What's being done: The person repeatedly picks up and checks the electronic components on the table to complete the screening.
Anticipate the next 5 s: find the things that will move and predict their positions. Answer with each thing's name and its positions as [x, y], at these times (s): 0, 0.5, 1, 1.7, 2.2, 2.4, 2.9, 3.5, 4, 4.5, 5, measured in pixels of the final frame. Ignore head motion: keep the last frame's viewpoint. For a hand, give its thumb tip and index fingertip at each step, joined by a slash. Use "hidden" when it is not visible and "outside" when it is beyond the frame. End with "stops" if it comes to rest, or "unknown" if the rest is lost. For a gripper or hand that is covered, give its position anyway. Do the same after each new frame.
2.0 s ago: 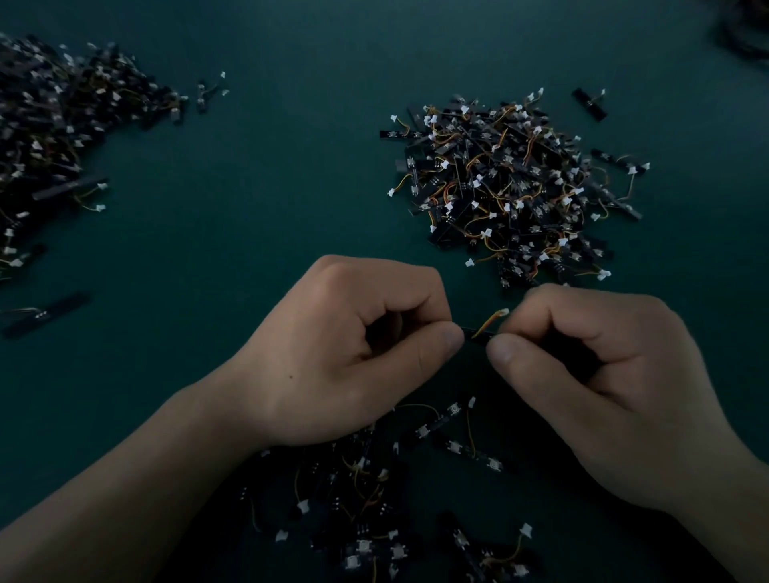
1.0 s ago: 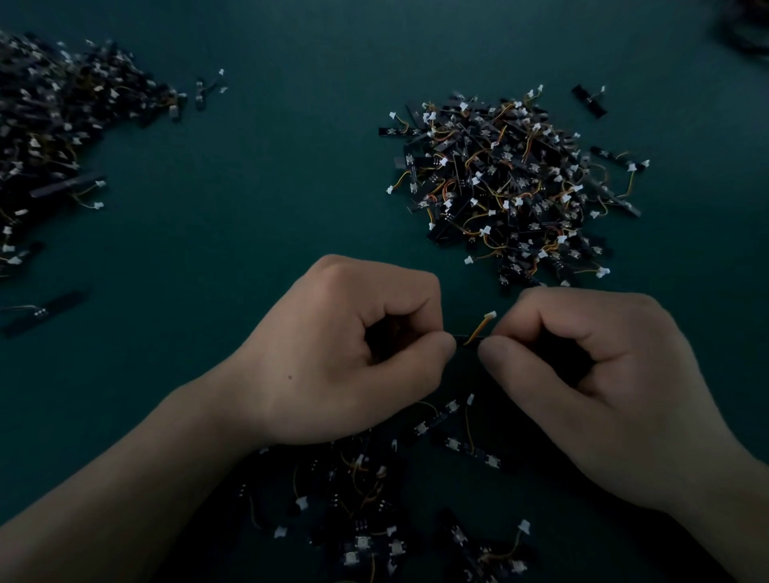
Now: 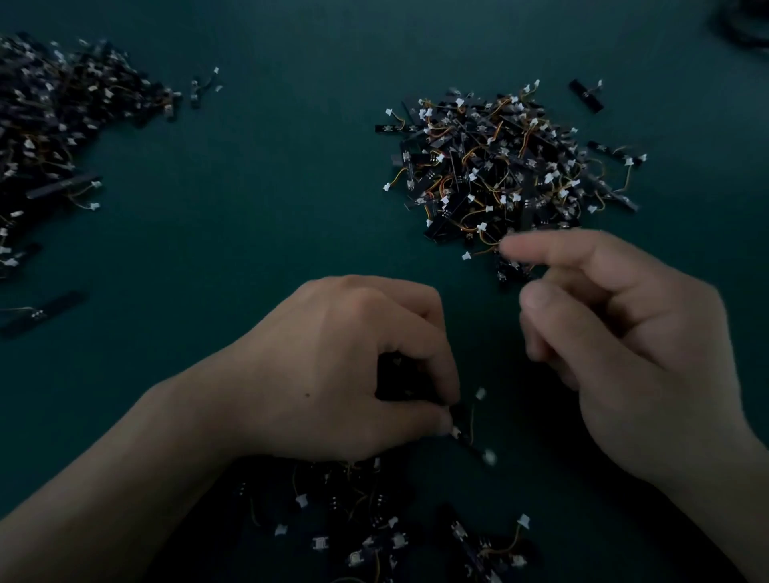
small black circuit strip with orange wire: [450, 377] [465, 342] [470, 302] [472, 348] [467, 316] [475, 311] [467, 327] [462, 340] [462, 350] [486, 346] hidden
left hand: [458, 428]/[458, 405] [466, 342]/[461, 340] [433, 267]/[422, 326] [452, 307]/[434, 350] [439, 251]/[417, 342] [450, 300]/[419, 354] [450, 319]/[385, 362] [439, 331]/[371, 368] [439, 333]/[365, 366] [470, 335]/[423, 369] [468, 418]/[473, 391]
right hand: [536, 286]/[502, 252] [467, 343]/[469, 374] [512, 290]/[498, 341] [476, 316]/[492, 355] [503, 298]/[500, 342] [505, 293]/[501, 338] [484, 325]/[492, 350] [479, 336]/[489, 359] [473, 348]/[492, 373] [493, 343]/[545, 393] [517, 293]/[483, 258]

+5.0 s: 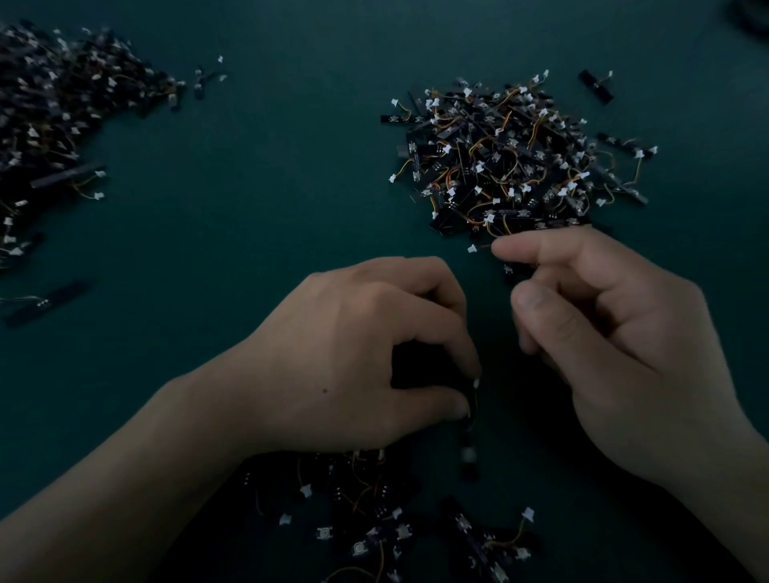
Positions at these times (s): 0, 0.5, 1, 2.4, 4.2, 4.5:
small black circuit strip with orange wire: [469, 433] [493, 339] [471, 365] [473, 323] hidden hidden
small bunch of black wired circuit strips: [365, 499] [365, 499] [365, 499] [365, 499] [357, 497] [373, 456]
left hand: [473, 410]/[479, 384] [444, 308]/[436, 318] [455, 301]/[446, 308] [447, 315]/[433, 336] [418, 260]/[443, 267] [399, 232]/[431, 244]
right hand: [525, 285]/[490, 250] [505, 305]/[478, 336] [477, 354]/[482, 382] [495, 315]/[519, 372] [342, 506]/[334, 390] [367, 576]/[355, 365]

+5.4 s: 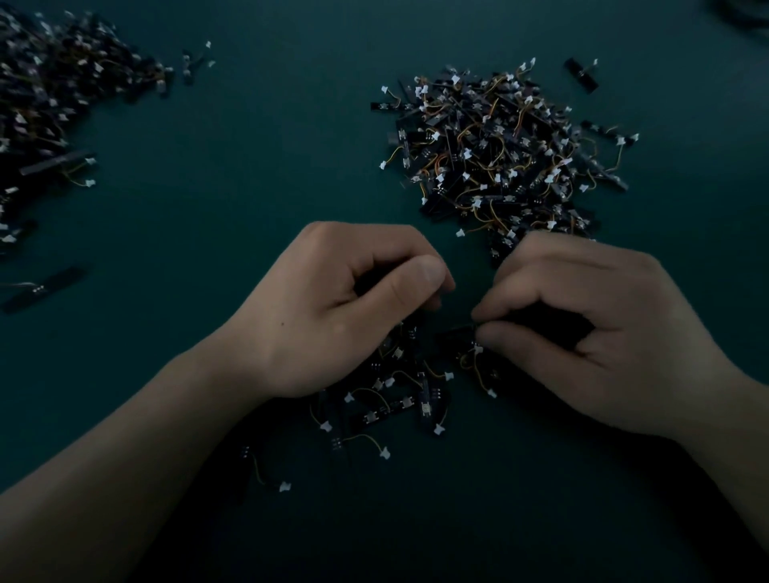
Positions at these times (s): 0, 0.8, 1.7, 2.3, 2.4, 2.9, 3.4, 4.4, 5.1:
small black circuit strip with orange wire: [466, 331] [462, 292] [462, 314] hidden hidden hidden hidden hidden hidden
small black circuit strip with orange wire: hidden hidden hidden hidden [462, 341] [468, 305] [462, 307] [464, 268] [468, 298]
left hand: [431, 250]/[445, 287] [433, 288]/[414, 306] [436, 303]/[407, 323] [446, 331]/[458, 312] [441, 328]/[455, 315] [459, 300]/[459, 298] [456, 290]/[439, 305] [423, 228]/[422, 255] [449, 289]/[416, 313]
right hand: [479, 320]/[481, 318] [479, 283]/[501, 328] [477, 308]/[508, 358] [456, 344]/[475, 332] [459, 366]/[476, 342] [471, 304]/[479, 307] [467, 308]/[474, 310] [506, 283]/[492, 310] [484, 294]/[496, 324]

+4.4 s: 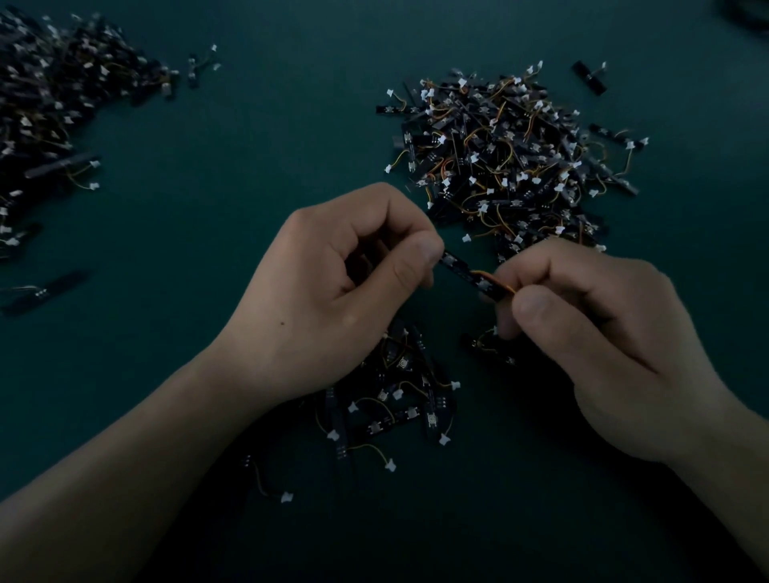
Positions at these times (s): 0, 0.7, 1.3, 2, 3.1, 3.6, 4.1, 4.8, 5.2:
small black circuit strip with orange wire: [471, 275] [474, 306] [478, 317] hidden hidden hidden hidden hidden hidden
small black circuit strip with orange wire: [488, 347] [488, 347] [488, 347] [481, 340] [476, 300] [550, 225] stops
small black circuit strip with orange wire: hidden hidden hidden hidden hidden hidden [419, 342] [471, 304] [468, 301]
left hand: [429, 234]/[428, 262] [456, 296]/[421, 321] [456, 303]/[424, 324] [439, 273]/[454, 275] [444, 287]/[448, 294] [416, 310]/[435, 315] [385, 292]/[444, 286] [449, 286]/[431, 326] [449, 290]/[429, 320]
right hand: [514, 291]/[500, 318] [491, 302]/[503, 332] [492, 318]/[513, 349] [487, 336]/[500, 338] [501, 299]/[524, 347] [454, 351]/[452, 325] [450, 371]/[423, 331] [488, 302]/[489, 304] [493, 292]/[490, 327]

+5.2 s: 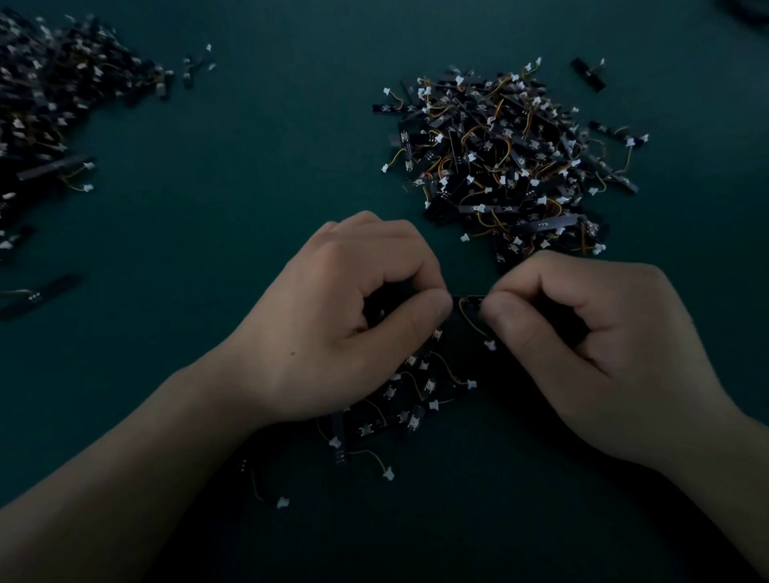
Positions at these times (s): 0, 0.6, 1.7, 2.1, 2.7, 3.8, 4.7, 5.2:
small black circuit strip with orange wire: hidden hidden [430, 401] [433, 393] [470, 333] [480, 310] hidden hidden
small black circuit strip with orange wire: hidden hidden hidden hidden hidden hidden [468, 273] [485, 262]
left hand: [446, 291]/[427, 321] [429, 282]/[456, 273] [367, 306]/[435, 306] [390, 304]/[430, 320] [462, 311]/[436, 340] [453, 284]/[459, 290] [452, 314]/[473, 292] [389, 286]/[450, 264]
right hand: [491, 292]/[488, 328] [496, 300]/[546, 356] [452, 370]/[423, 353] [457, 393]/[455, 379] [481, 330]/[489, 333] [505, 301]/[529, 356] [495, 284]/[482, 277] [516, 262]/[492, 246]

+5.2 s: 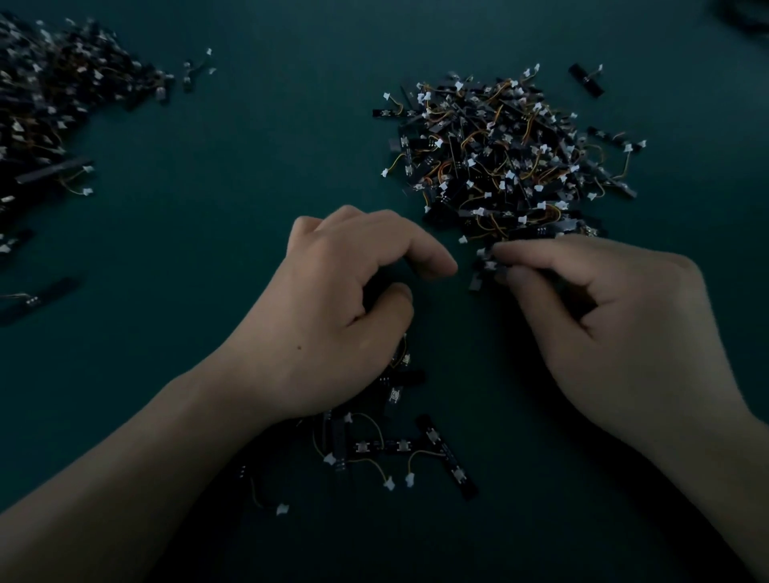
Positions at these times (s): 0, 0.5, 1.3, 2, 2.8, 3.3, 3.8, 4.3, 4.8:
small black circuit strip with orange wire: hidden [468, 286] [471, 313] hidden hidden hidden hidden hidden hidden
small black circuit strip with orange wire: hidden hidden hidden [461, 315] [471, 298] [472, 308] [469, 322] hidden hidden
small black circuit strip with orange wire: hidden hidden hidden [419, 367] [419, 367] [419, 367] [419, 367] [419, 367] [467, 328]
left hand: [389, 290]/[450, 269] [448, 281]/[425, 302] [453, 288]/[412, 322] [437, 308]/[455, 300] [461, 290]/[454, 270] [450, 289]/[434, 306] [444, 301]/[426, 320] [396, 232]/[434, 231] [448, 284]/[430, 329]
right hand: [515, 267]/[492, 251] [478, 290]/[482, 294] [488, 314]/[516, 362] [459, 338]/[448, 299] [487, 302]/[460, 304] [489, 305]/[502, 358] [478, 320]/[520, 374] [446, 352]/[434, 333] [475, 339]/[483, 344]

